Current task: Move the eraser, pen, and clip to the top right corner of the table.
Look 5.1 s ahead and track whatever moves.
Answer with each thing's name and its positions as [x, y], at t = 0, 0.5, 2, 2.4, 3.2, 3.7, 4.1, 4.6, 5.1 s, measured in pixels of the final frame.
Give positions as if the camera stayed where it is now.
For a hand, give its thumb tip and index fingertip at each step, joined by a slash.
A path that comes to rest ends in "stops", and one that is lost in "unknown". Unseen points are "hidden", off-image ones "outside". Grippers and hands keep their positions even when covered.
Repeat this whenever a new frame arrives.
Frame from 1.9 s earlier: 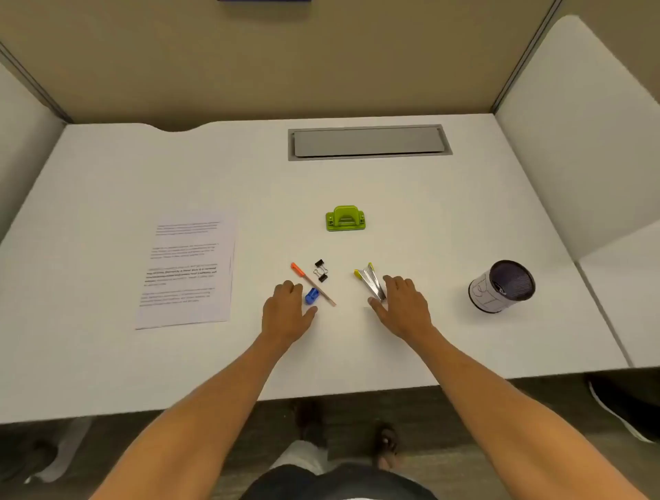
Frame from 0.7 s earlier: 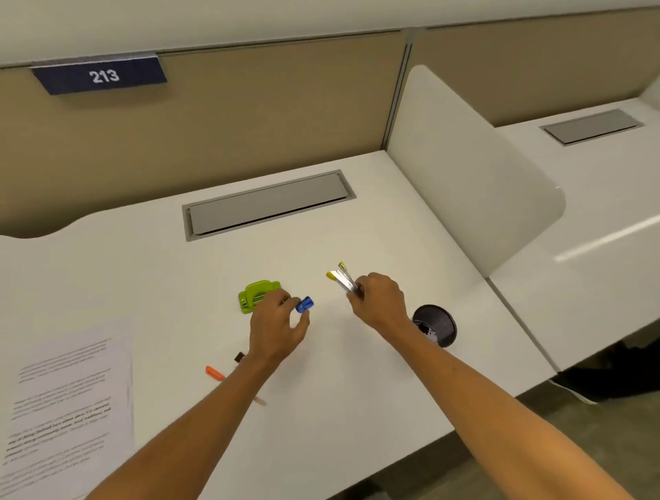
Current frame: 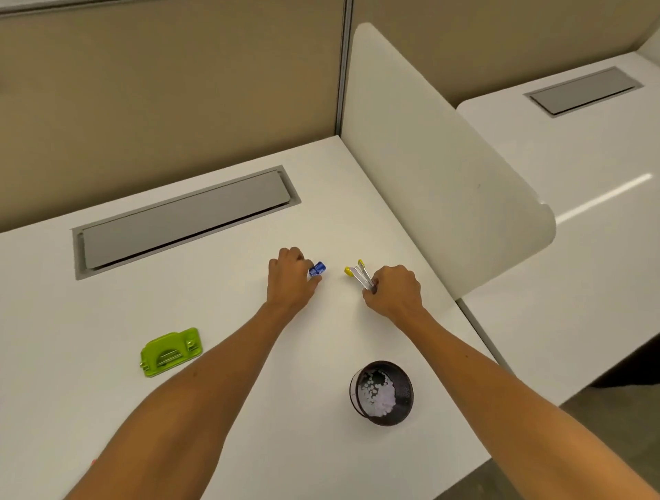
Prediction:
orange-capped pen: [121, 493] [121, 493] [121, 493] [121, 497] [145, 463] [272, 306] [319, 253] [339, 247] [328, 243]
black binder clips: [141, 448] [141, 448] [141, 448] [145, 443] [186, 409] [347, 283] [343, 290] [347, 296] [348, 298]
left hand: [318, 271]/[311, 265] [327, 271]/[320, 266] outside/[99, 458] [87, 493]/[98, 482] [107, 472]/[104, 467] [250, 325]/[249, 328] [303, 268]/[301, 270] [316, 254]/[317, 255] [298, 279]/[285, 256]
right hand: [373, 291]/[380, 293] [371, 291]/[377, 294] [154, 462]/[144, 434] [144, 464]/[137, 460] [186, 414]/[187, 408] [345, 283]/[350, 281] [344, 290]/[346, 287] [353, 297]/[346, 283] [344, 284]/[347, 267]

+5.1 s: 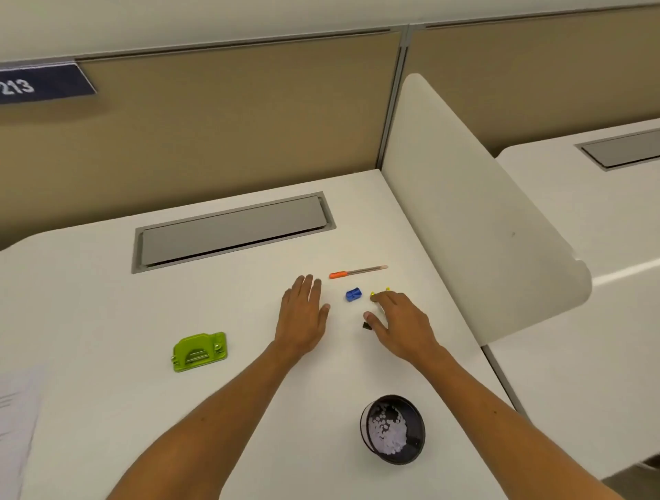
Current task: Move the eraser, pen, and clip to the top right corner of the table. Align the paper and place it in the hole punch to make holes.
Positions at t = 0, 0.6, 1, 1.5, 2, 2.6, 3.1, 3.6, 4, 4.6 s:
printed paper sheets: [15, 433] [15, 433] [15, 433] [15, 433] [15, 433] [15, 433] [22, 453] [25, 452] [22, 452] [38, 458]
left hand: [325, 301]/[315, 278] [151, 486]/[126, 451] outside outside outside outside outside outside outside outside
right hand: [368, 312]/[373, 297] [187, 439]/[194, 391] outside/[140, 450] outside/[134, 450] outside/[41, 471] outside/[21, 469] outside/[8, 471] outside/[24, 452] outside outside

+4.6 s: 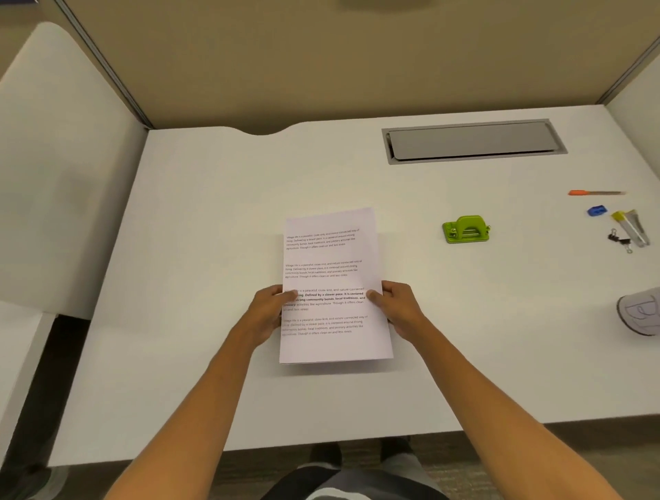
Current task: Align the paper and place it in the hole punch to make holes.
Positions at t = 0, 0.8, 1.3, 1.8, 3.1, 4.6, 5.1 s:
printed paper sheets: [333, 287] [422, 292] [471, 298] [491, 297] [475, 278] [474, 270] [472, 271]
left hand: [296, 296]/[299, 291] [384, 294]/[393, 284] [434, 284]/[444, 278] [477, 201]/[460, 187] [470, 223]/[453, 182] [471, 224]/[454, 180] [467, 223]/[453, 175]
right hand: [369, 294]/[366, 297] [467, 298]/[458, 298] [516, 303]/[506, 299] [512, 325]/[510, 320] [489, 306]/[487, 302] [480, 297]/[479, 292] [476, 296]/[476, 291]

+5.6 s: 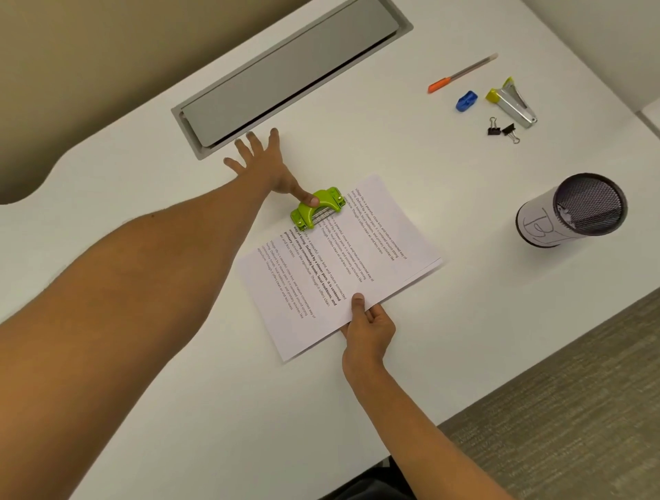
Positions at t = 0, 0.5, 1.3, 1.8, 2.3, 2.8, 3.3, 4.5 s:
left hand: [317, 202]/[270, 131] [318, 205]/[269, 127] [315, 205]/[266, 129] [315, 203]/[264, 131] [312, 204]/[262, 135] [312, 203]/[264, 142] [312, 202]/[251, 142] [314, 201]/[256, 136]
right hand: [356, 296]/[346, 300] [355, 296]/[348, 294] [357, 298]/[348, 313] [357, 297]/[352, 318] [358, 298]/[355, 318] [357, 298]/[353, 320] [359, 297]/[352, 316] [363, 308]/[352, 320]

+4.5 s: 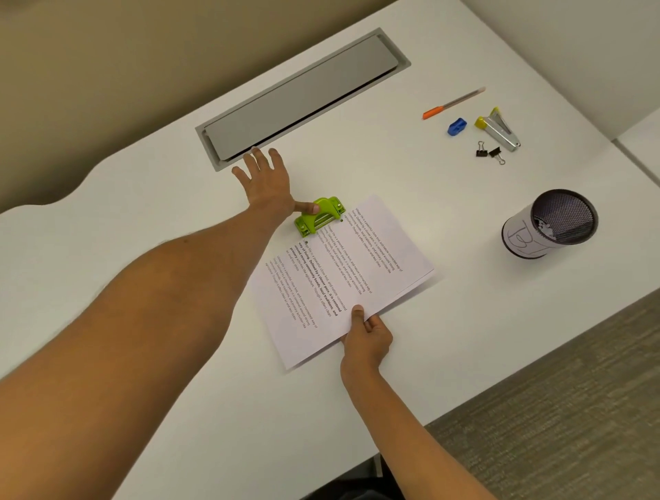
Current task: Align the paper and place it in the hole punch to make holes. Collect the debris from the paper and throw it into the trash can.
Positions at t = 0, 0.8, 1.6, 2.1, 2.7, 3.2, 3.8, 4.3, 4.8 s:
printed paper sheets: [338, 280] [349, 306] [271, 377] [214, 380] [182, 355] [172, 339] [211, 334] [187, 337] [182, 329]
left hand: [317, 210]/[268, 151] [289, 261]/[270, 249] [210, 368]/[225, 365] [160, 376]/[169, 374] [127, 336]/[131, 354] [132, 322]/[148, 319] [107, 416]/[61, 370] [102, 394]/[92, 384] [110, 381]/[103, 374]
right hand: [357, 310]/[346, 319] [372, 331]/[365, 331] [310, 371]/[302, 370] [252, 365]/[247, 363] [234, 372]/[234, 364] [239, 294]/[229, 262] [270, 296]/[260, 288] [272, 296]/[264, 286] [259, 303]/[253, 290]

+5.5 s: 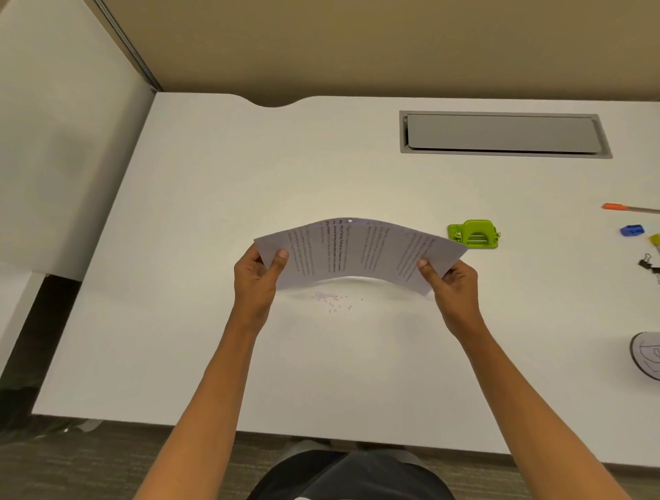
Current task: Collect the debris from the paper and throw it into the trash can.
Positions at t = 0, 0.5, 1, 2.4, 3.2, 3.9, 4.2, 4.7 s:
printed paper sheets: [357, 248] [354, 251] [346, 245] [226, 298] [244, 273] [245, 267] stops
tiny paper scraps: [334, 301] [334, 301] [334, 301] [334, 301] [358, 311] [377, 319] [376, 314] hidden
left hand: [284, 249]/[284, 240] [295, 263]/[289, 253] [278, 250]/[274, 239] [211, 336]/[209, 332] [231, 311]/[227, 310] [189, 298]/[221, 301] [196, 320]/[220, 344] [289, 326]/[261, 284]
right hand: [421, 261]/[422, 251] [406, 267]/[410, 253] [403, 249]/[405, 243] [267, 331]/[279, 295] [301, 311]/[329, 280] [312, 308]/[344, 276] [294, 285]/[320, 254] [331, 296]/[365, 270]

